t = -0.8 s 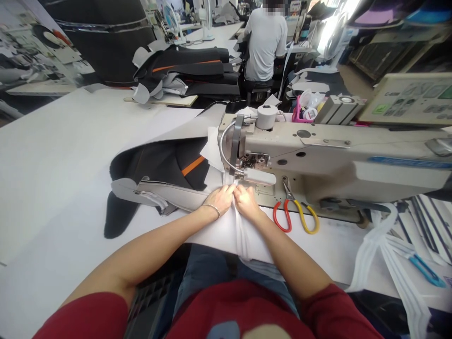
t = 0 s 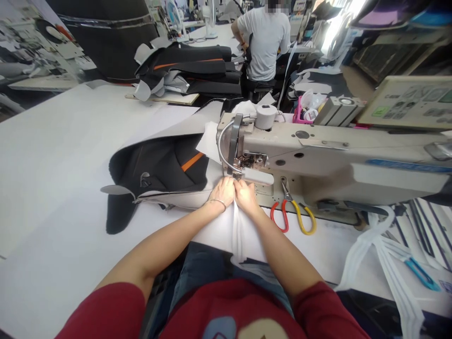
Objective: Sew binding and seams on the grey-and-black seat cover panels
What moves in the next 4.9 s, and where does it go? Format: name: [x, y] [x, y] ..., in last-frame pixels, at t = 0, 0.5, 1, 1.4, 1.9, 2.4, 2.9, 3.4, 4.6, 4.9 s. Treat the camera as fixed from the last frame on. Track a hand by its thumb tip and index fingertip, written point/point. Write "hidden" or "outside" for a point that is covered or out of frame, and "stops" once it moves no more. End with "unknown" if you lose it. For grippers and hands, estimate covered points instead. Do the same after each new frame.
long white binding strip: [239, 234] [241, 245] [241, 250] [240, 245] [238, 240] [242, 234] [243, 243] [241, 241] [241, 230] [242, 233]
left hand: [232, 188]/[234, 186] [226, 199]/[225, 200] [225, 202]/[228, 202] [225, 203]/[228, 203] [227, 201]/[230, 197] [231, 191]/[233, 188] [220, 202]/[229, 189] [226, 204]/[231, 199] [231, 197]/[232, 183] [234, 190]/[233, 188]
right hand: [235, 188]/[233, 183] [235, 201]/[234, 200] [232, 202]/[230, 202] [237, 196]/[234, 193] [235, 199]/[230, 198] [234, 192]/[230, 186] [234, 202]/[231, 203] [239, 196]/[237, 194] [235, 196]/[230, 198] [236, 190]/[231, 191]

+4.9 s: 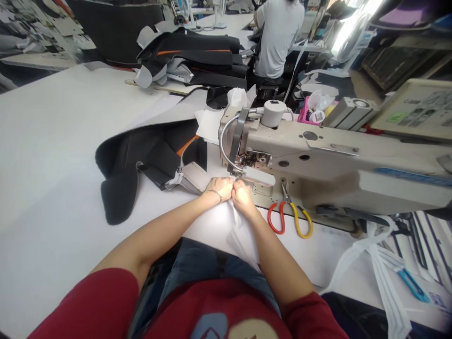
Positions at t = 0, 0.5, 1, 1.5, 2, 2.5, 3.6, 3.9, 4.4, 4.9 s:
black and grey seat cover with orange stripe: [161, 158] [160, 163] [155, 177] [152, 178] [150, 180] [149, 178] [153, 178] [152, 177] [155, 176] [156, 175]
long white binding strip: [238, 234] [237, 234] [220, 247] [247, 233] [246, 249] [247, 247] [321, 258] stops
scissors with red and yellow handles: [288, 212] [288, 212] [288, 212] [285, 210] [262, 231] [244, 227] [296, 217] stops
left hand: [232, 188]/[231, 186] [215, 199]/[222, 192] [228, 211]/[222, 207] [216, 211]/[219, 214] [212, 228]/[213, 227] [217, 229]/[223, 228] [214, 222]/[219, 215] [209, 214]/[217, 216] [213, 216]/[217, 219] [211, 223]/[217, 221]
right hand: [234, 189]/[229, 189] [233, 200]/[229, 200] [222, 256]/[214, 263] [285, 214]/[293, 207] [263, 246]/[254, 231] [243, 232]/[240, 234] [232, 212]/[229, 204] [224, 217]/[228, 222] [219, 217]/[224, 223] [230, 207]/[225, 206]

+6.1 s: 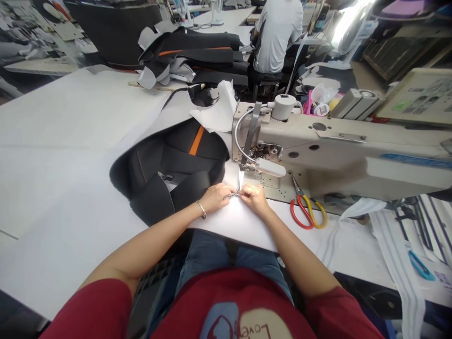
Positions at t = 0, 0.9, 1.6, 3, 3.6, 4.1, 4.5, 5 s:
black and grey seat cover with orange stripe: [178, 163] [183, 156] [185, 153] [137, 221] [155, 208] [157, 207] [158, 208] [157, 211]
left hand: [226, 197]/[232, 197] [236, 190]/[237, 188] [236, 181]/[237, 183] [186, 230]/[192, 231] [205, 225]/[212, 207] [206, 225]/[212, 208] [202, 216]/[209, 208] [226, 239]/[223, 207]
right hand: [242, 194]/[239, 197] [242, 188]/[238, 177] [243, 187]/[239, 182] [195, 206]/[208, 196] [241, 178]/[245, 180] [243, 178]/[248, 165] [244, 180]/[246, 171] [238, 205]/[242, 209]

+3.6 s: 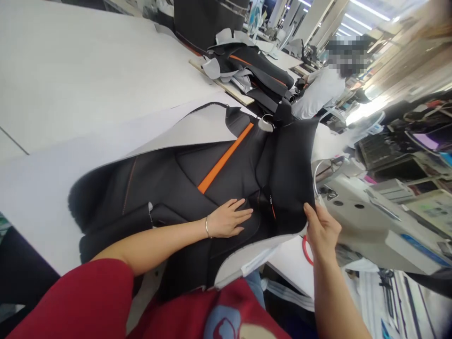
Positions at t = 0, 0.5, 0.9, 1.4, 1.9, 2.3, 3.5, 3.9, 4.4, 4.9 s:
black and grey seat cover with orange stripe: [201, 193] [201, 193] [201, 194] [199, 196] [200, 197] [200, 196] [214, 180] [232, 182] [239, 186] [240, 186]
left hand: [243, 229]/[253, 216] [244, 229]/[251, 216] [240, 220]/[245, 214] [259, 250]/[258, 220] [256, 252]/[255, 216] [256, 250]/[255, 215] [265, 212]/[255, 192] [257, 208]/[254, 190] stops
right hand: [309, 208]/[305, 210] [310, 209]/[313, 200] [303, 209]/[303, 202] [285, 225]/[285, 231] [283, 227]/[276, 217] [282, 228]/[277, 213] unknown

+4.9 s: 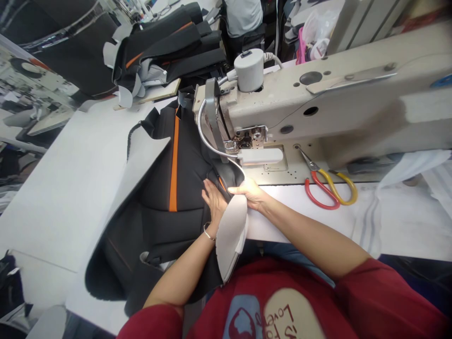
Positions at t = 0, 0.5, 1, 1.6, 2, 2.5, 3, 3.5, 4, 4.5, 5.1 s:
left hand: [232, 194]/[214, 180] [233, 195]/[212, 180] [233, 195]/[213, 181] [230, 195]/[216, 181] [230, 195]/[218, 182] [231, 196]/[219, 181] [230, 196]/[215, 183] [228, 198]/[221, 188] [232, 196]/[217, 181] [229, 194]/[221, 182] [228, 195]/[225, 186]

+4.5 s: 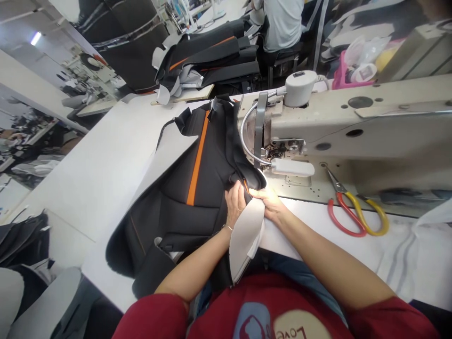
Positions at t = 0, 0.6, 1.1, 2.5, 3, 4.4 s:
left hand: [247, 199]/[242, 186] [246, 201]/[244, 191] [246, 201]/[244, 190] [237, 204]/[237, 198] [241, 198]/[237, 193] [243, 198]/[235, 191]
right hand: [250, 193]/[248, 183] [251, 192]/[250, 185] [251, 192]/[250, 186] [250, 198]/[247, 202] [248, 199]/[253, 200] [248, 201]/[252, 201]

